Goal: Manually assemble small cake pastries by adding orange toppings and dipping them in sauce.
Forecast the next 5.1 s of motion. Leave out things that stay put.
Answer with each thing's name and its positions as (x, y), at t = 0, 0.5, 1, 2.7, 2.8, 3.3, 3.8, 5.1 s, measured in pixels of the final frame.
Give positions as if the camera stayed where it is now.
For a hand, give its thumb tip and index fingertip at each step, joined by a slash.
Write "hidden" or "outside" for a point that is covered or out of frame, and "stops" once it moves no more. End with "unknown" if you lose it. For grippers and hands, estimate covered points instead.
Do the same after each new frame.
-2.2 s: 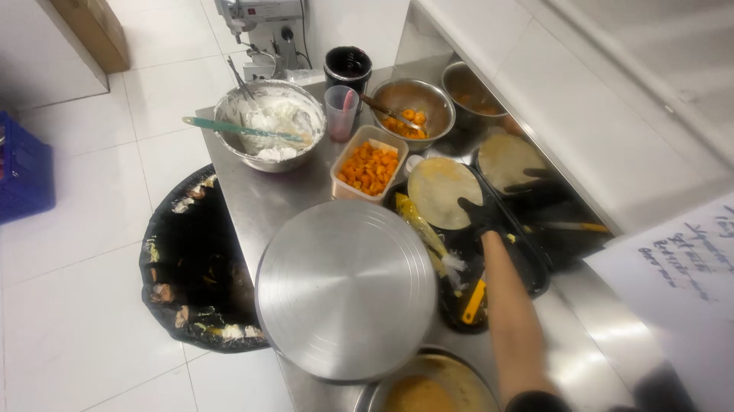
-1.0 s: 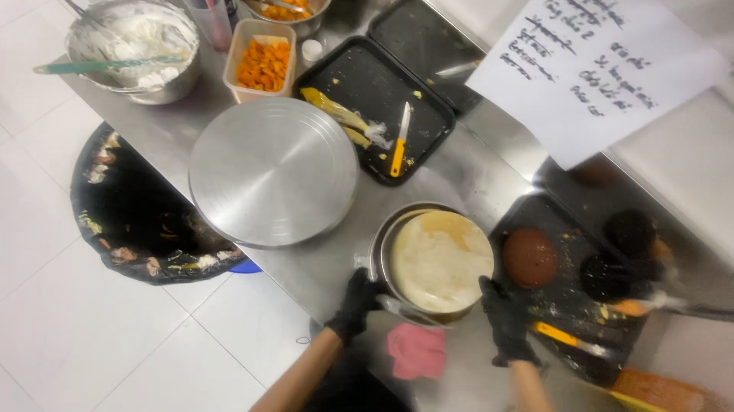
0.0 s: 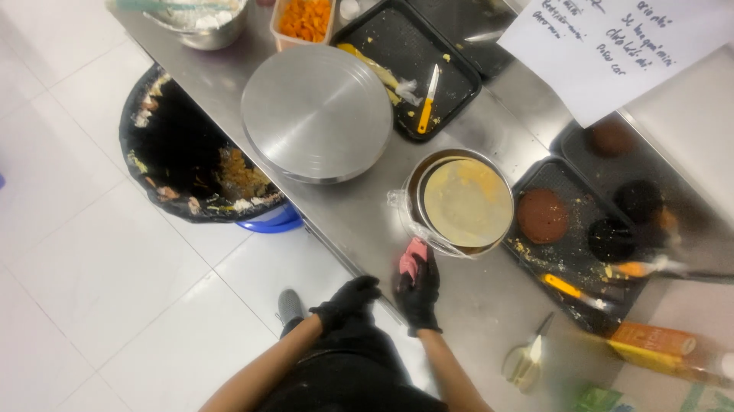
pink cloth: (413, 259) (507, 283) hidden hidden hidden hidden hidden hidden
black tub of pale topping: hidden hidden hidden (72, 149) (72, 149) (44, 214) (44, 201) outside
left hand: (376, 291)/(377, 279) (274, 380)/(281, 371) (276, 360)/(285, 350) (105, 284)/(126, 264) (75, 266)/(104, 246) (77, 248)/(74, 228) outside outside
right hand: (407, 269)/(411, 251) (496, 279)/(503, 277) (369, 410)/(366, 395) (149, 281)/(137, 272) (146, 268)/(129, 254) (136, 217)/(130, 211) (135, 205)/(139, 201) (108, 134)/(110, 94)

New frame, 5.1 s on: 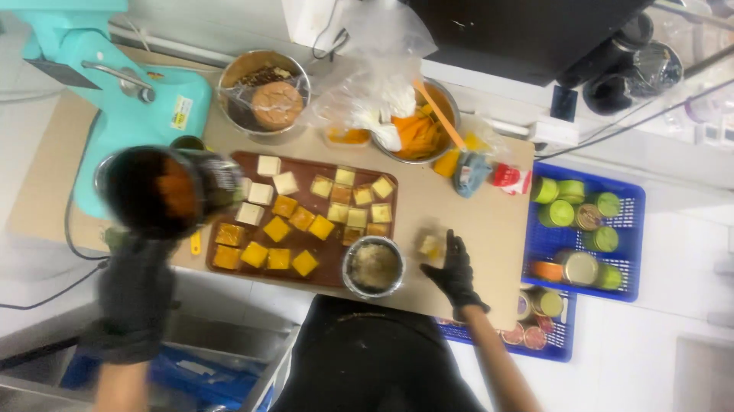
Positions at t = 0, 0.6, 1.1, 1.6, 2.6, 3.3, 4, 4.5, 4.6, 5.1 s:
black tub of orange topping: (170, 191) (395, 163) (400, 157) stops
yellow cake cube with pale topping: (430, 245) (430, 245) (417, 236) (402, 227) (378, 184) (385, 177) (383, 184) (385, 186) (388, 187) (386, 195)
left hand: (158, 259)/(172, 236) (382, 191)/(394, 179) (375, 224)/(380, 204) (401, 246)/(399, 218) (382, 191)/(375, 166) (377, 186)/(378, 159) (389, 199)/(377, 164) (387, 194)/(379, 167) (392, 196)/(383, 168) (397, 211)/(384, 176)
right hand: (423, 267)/(450, 232) (427, 205)/(431, 197) (382, 167)/(386, 157) (404, 167)/(414, 155) (418, 173)/(424, 154) (394, 190)/(383, 171) (393, 188)/(406, 179) (399, 194)/(406, 184) (400, 194)/(408, 177) (396, 191)/(404, 175)

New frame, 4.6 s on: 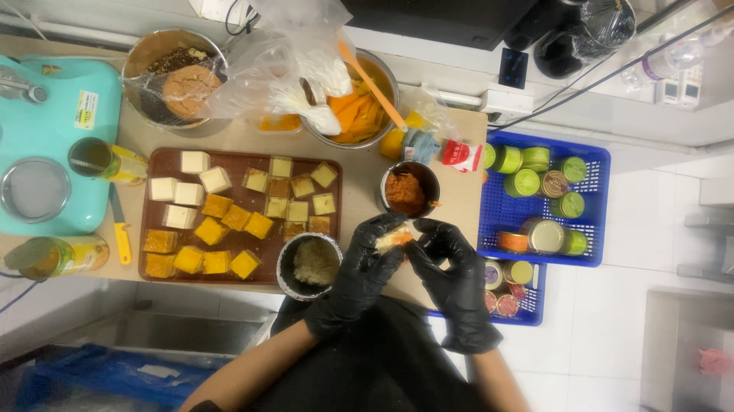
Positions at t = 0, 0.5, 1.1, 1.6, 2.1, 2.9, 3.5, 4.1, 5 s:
yellow cake cube with pale topping: (395, 238) (393, 249) (391, 245) (381, 244) (368, 244) (355, 228) (370, 219) (376, 223) (364, 226)
left hand: (400, 252)/(389, 215) (405, 267)/(390, 225) (393, 266)/(384, 218) (387, 271)/(382, 221) (365, 273)/(374, 221) (376, 243)/(359, 209) (391, 239)/(368, 197) (390, 240)/(371, 204) (378, 237)/(365, 206)
right hand: (409, 247)/(417, 228) (404, 245)/(413, 228) (402, 243)/(412, 225) (398, 248)/(402, 222) (401, 194)/(402, 188) (393, 181)/(392, 175) (408, 197)/(412, 185) (389, 215)/(395, 201) (380, 222)/(382, 211)

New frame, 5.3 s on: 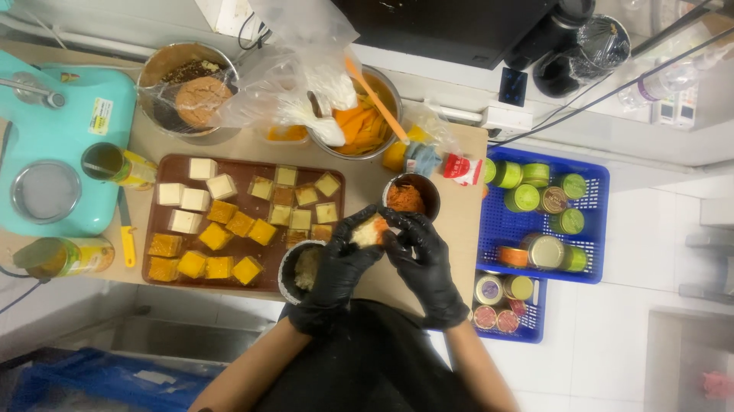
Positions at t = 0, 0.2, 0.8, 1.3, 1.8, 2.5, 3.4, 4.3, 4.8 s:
yellow cake cube with pale topping: (370, 232) (377, 235) (382, 256) (387, 262) (399, 264) (416, 258) stops
yellow cake cube: (262, 232) (262, 232) (262, 232) (262, 232) (262, 232) (262, 232) (358, 230) (400, 255) (399, 262)
left hand: (395, 246)/(371, 211) (378, 249)/(370, 210) (376, 256)/(376, 230) (383, 256)/(382, 237) (378, 254)/(376, 227) (271, 250)/(250, 240) (369, 255)/(351, 212) (404, 268)/(400, 227) (398, 260)/(391, 234)
right hand: (385, 233)/(388, 214) (393, 233)/(394, 219) (391, 242)/(392, 229) (399, 250)/(398, 240) (395, 277)/(404, 239) (409, 215)/(407, 196) (432, 225)/(430, 202) (412, 253)/(407, 242) (413, 261)/(417, 252)

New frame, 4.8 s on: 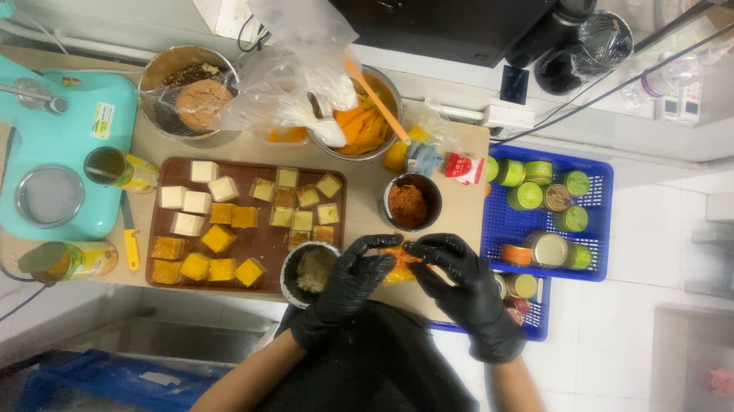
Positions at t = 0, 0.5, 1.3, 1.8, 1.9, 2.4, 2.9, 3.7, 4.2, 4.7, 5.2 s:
yellow cake cube: (396, 264) (387, 257) (388, 256) (387, 264) (381, 260) (390, 258) (396, 273) (395, 281) (374, 288) (247, 259) (254, 262)
left hand: (396, 262)/(388, 236) (387, 264)/(386, 242) (405, 272)/(387, 239) (392, 265)/(376, 241) (389, 259)/(374, 237) (394, 263)/(382, 237) (396, 276)/(388, 249) (395, 271)/(386, 251) (367, 278)/(361, 252) (218, 252)/(221, 240) (242, 259)/(240, 239)
right hand: (410, 263)/(414, 255) (407, 284)/(406, 258) (398, 263)/(406, 250) (400, 262)/(402, 244) (393, 268)/(399, 245) (403, 261)/(410, 250) (405, 257)/(408, 247) (396, 269)/(396, 254) (370, 275)/(369, 255) (297, 273)/(291, 264) (319, 278)/(321, 265)

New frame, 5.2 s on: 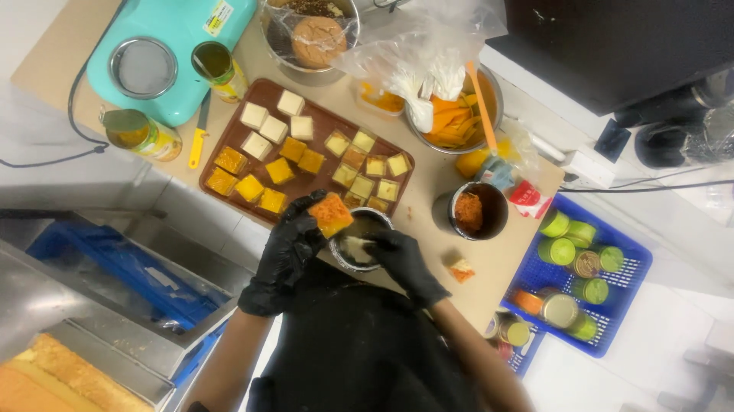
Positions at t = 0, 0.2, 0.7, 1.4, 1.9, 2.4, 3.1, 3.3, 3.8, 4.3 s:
yellow cake cube: (330, 215) (333, 212) (365, 222) (376, 228) (390, 236) (392, 243) (388, 236) (386, 237) (393, 240) (396, 246)
left hand: (319, 208)/(319, 188) (329, 216)/(321, 192) (360, 234)/(354, 197) (369, 252)/(373, 211) (383, 263)/(386, 220) (375, 269)/(380, 242) (396, 259)/(373, 220) (391, 261)/(381, 220) (396, 261)/(385, 215) (405, 283)/(398, 220)
right hand: (362, 251)/(366, 240) (375, 250)/(380, 234) (371, 248)/(377, 228) (380, 252)/(380, 241) (381, 253)/(386, 230) (381, 254)/(390, 230) (398, 257)/(406, 246) (402, 263)/(410, 254) (411, 272)/(423, 255) (407, 266)/(420, 224)

